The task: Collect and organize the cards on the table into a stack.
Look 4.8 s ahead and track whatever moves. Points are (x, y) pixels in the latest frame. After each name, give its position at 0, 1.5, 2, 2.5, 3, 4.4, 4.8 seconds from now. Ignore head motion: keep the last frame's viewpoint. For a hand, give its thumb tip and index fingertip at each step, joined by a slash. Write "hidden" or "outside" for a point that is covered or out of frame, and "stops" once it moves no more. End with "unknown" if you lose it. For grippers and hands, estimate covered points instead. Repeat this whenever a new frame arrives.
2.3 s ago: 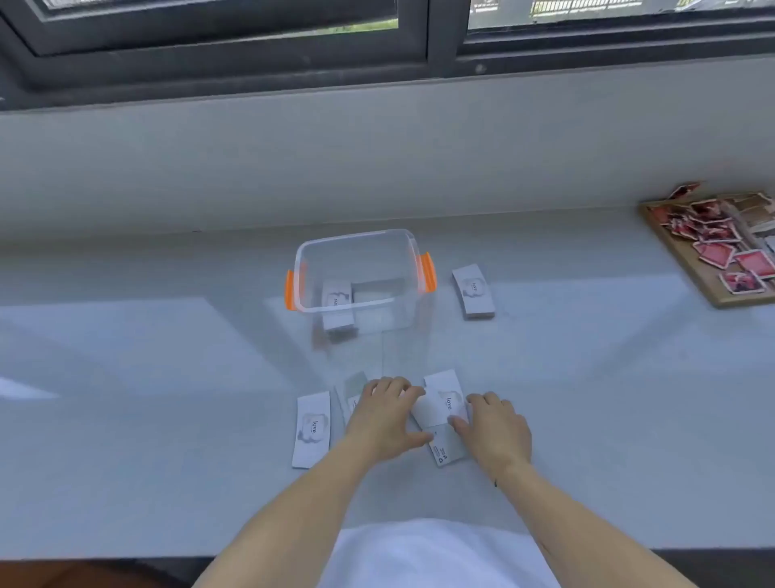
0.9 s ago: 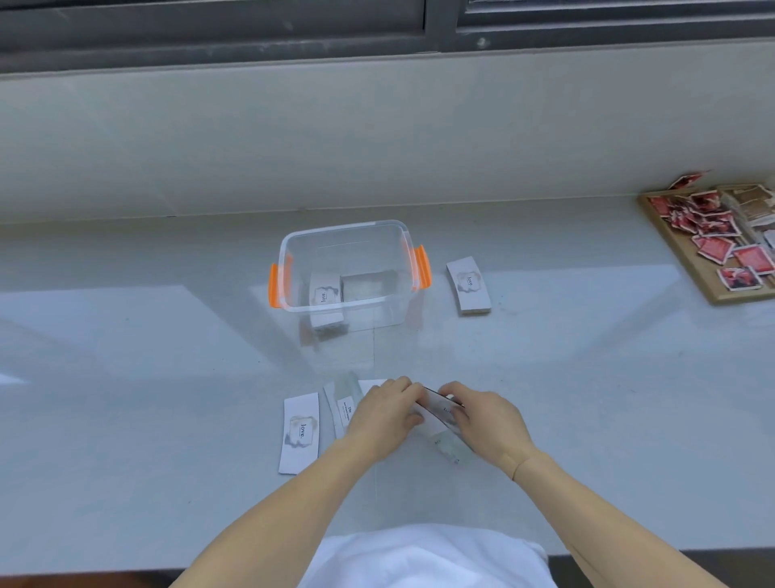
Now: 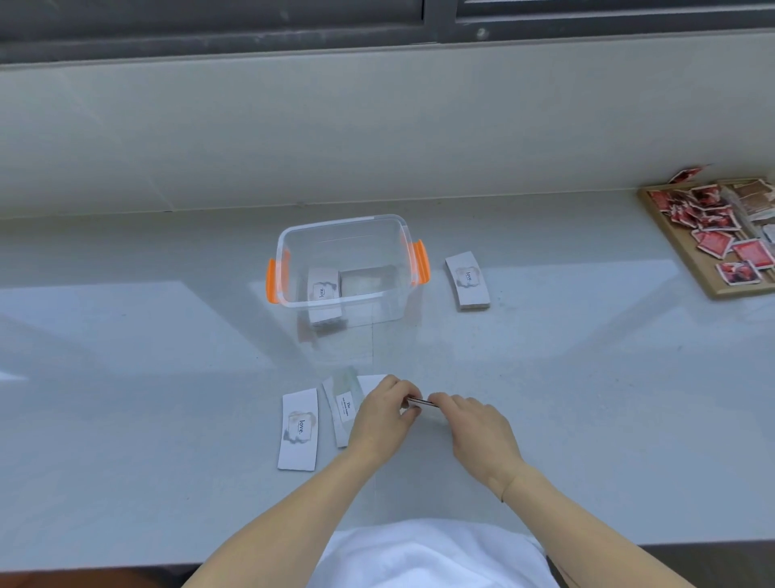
grey card with white label: (343, 406) (349, 408) (355, 390) hidden hidden hidden hidden
white Love card: (369, 384) (369, 384) (369, 384) (369, 384) (369, 384) (406, 415) hidden
left hand: (414, 407)/(418, 400) (333, 405)/(355, 378) (330, 368)/(338, 368) (403, 397)/(416, 398) (413, 417)/(433, 398) (407, 411)/(399, 385) (421, 419)/(419, 388)
right hand: (466, 423)/(431, 395) (470, 437)/(445, 417) (440, 434)/(434, 396) (436, 430)/(439, 379) (438, 414)/(443, 403) (425, 421)/(437, 406) (445, 428)/(442, 413)

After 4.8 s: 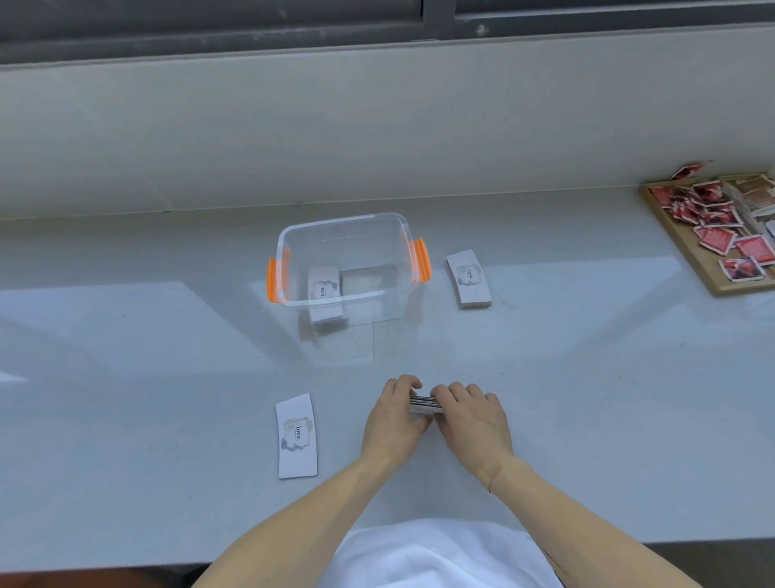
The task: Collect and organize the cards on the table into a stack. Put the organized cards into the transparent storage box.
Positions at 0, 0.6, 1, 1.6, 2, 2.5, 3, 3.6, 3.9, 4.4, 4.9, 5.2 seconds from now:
stack of paper cards: (425, 404) (429, 405) (429, 405) (431, 405) (426, 407) (436, 406) (422, 404) (421, 407) (425, 405) (440, 381) (465, 334) (470, 303)
white Love card: (297, 435) (297, 436) (297, 436) (386, 375) hidden hidden hidden hidden hidden hidden hidden hidden
left hand: (423, 417)/(421, 387) (287, 441)/(320, 396) (293, 438)/(298, 405) (360, 376)/(375, 373) (402, 419)/(430, 395) (422, 411)/(429, 396) (410, 415)/(411, 399) (402, 407)/(405, 395) (403, 404)/(405, 391) (419, 377)/(423, 355) (454, 344)/(443, 326) (461, 313)/(451, 295)
right hand: (447, 427)/(444, 412) (451, 422)/(443, 411) (451, 426)/(444, 412) (436, 427)/(436, 376) (437, 423)/(437, 377) (445, 424)/(442, 403) (438, 422)/(436, 409) (431, 424)/(430, 397) (439, 414)/(436, 398) (450, 384)/(451, 371) (465, 338)/(469, 332) (474, 304)/(482, 291)

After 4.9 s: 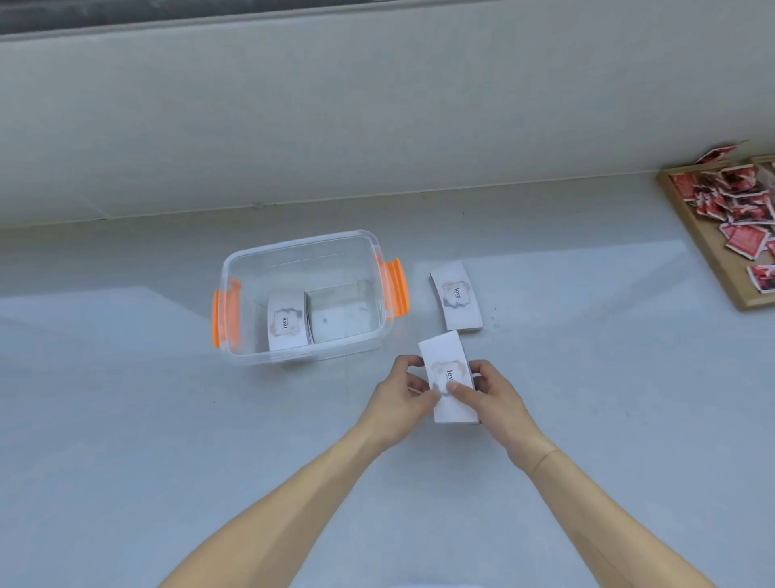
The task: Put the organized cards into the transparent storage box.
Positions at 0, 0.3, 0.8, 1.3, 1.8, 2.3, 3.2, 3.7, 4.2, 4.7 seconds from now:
stack of paper cards: (449, 377) (455, 336) (456, 291) (455, 292) (463, 313) (435, 386) (368, 460) (366, 455) (366, 462) (371, 461)
left hand: (436, 390)/(425, 364) (445, 349)/(433, 325) (447, 306)/(435, 287) (445, 305)/(442, 295) (452, 336)/(460, 323) (429, 414)/(410, 357) (359, 473)/(355, 439) (318, 479)/(289, 436) (352, 486)/(332, 429) (368, 488)/(358, 420)
right hand: (450, 383)/(454, 375) (460, 339)/(470, 320) (462, 300)/(472, 288) (451, 300)/(480, 286) (455, 328)/(476, 306) (452, 412)/(447, 380) (391, 485)/(381, 459) (388, 481)/(384, 453) (392, 485)/(387, 460) (387, 485)/(385, 452)

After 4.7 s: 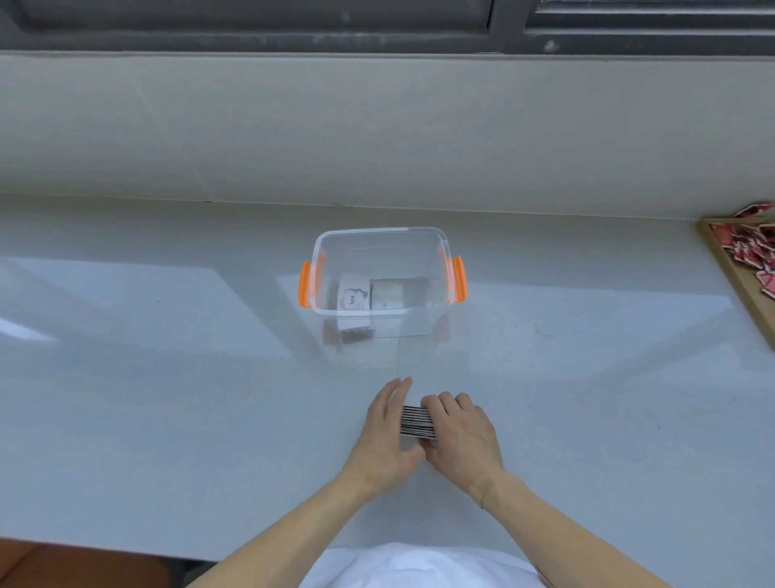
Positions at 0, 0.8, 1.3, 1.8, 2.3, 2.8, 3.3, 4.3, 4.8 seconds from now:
stack of paper cards: (418, 423) (441, 426) (439, 426) (431, 425) (414, 434) (417, 430) (403, 434) (432, 429) (426, 414)
left hand: (414, 444)/(411, 385) (415, 441)/(417, 402) (415, 441)/(415, 400) (405, 437)/(411, 406) (388, 441)/(395, 418) (387, 437)/(392, 417) (386, 441)/(392, 419) (431, 465)/(429, 396) (419, 436)/(404, 380)
right hand: (428, 450)/(430, 419) (457, 470)/(474, 403) (442, 460)/(469, 395) (443, 438)/(441, 411) (432, 450)/(429, 422) (435, 449)/(432, 423) (428, 470)/(421, 436) (413, 442)/(419, 414) (413, 437)/(416, 400)

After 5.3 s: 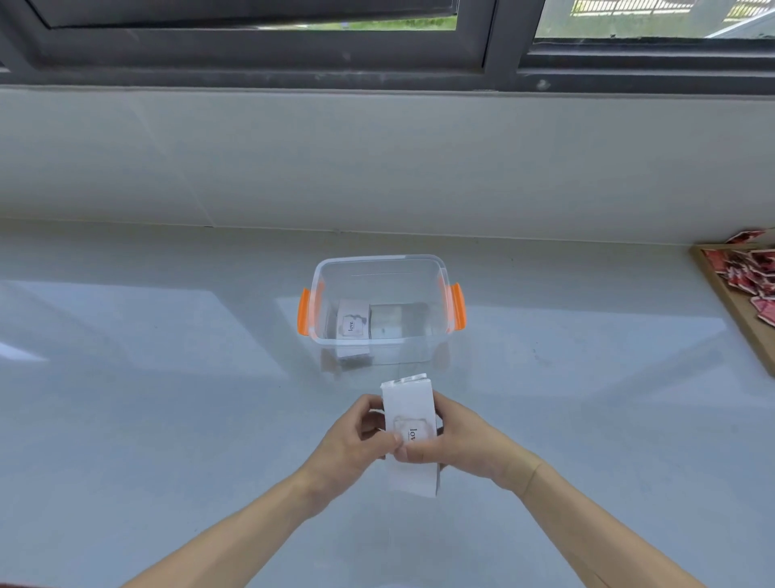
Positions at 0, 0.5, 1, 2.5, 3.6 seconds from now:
stack of paper cards: (412, 434) (378, 293) (399, 313) (407, 324) (414, 321)
left hand: (399, 440)/(402, 409) (372, 293)/(369, 294) (396, 310)/(390, 316) (412, 322)/(398, 327) (416, 321)/(409, 329)
right hand: (394, 450)/(394, 401) (417, 329)/(435, 243) (403, 306)/(423, 254) (406, 302)/(424, 252) (410, 298)/(425, 252)

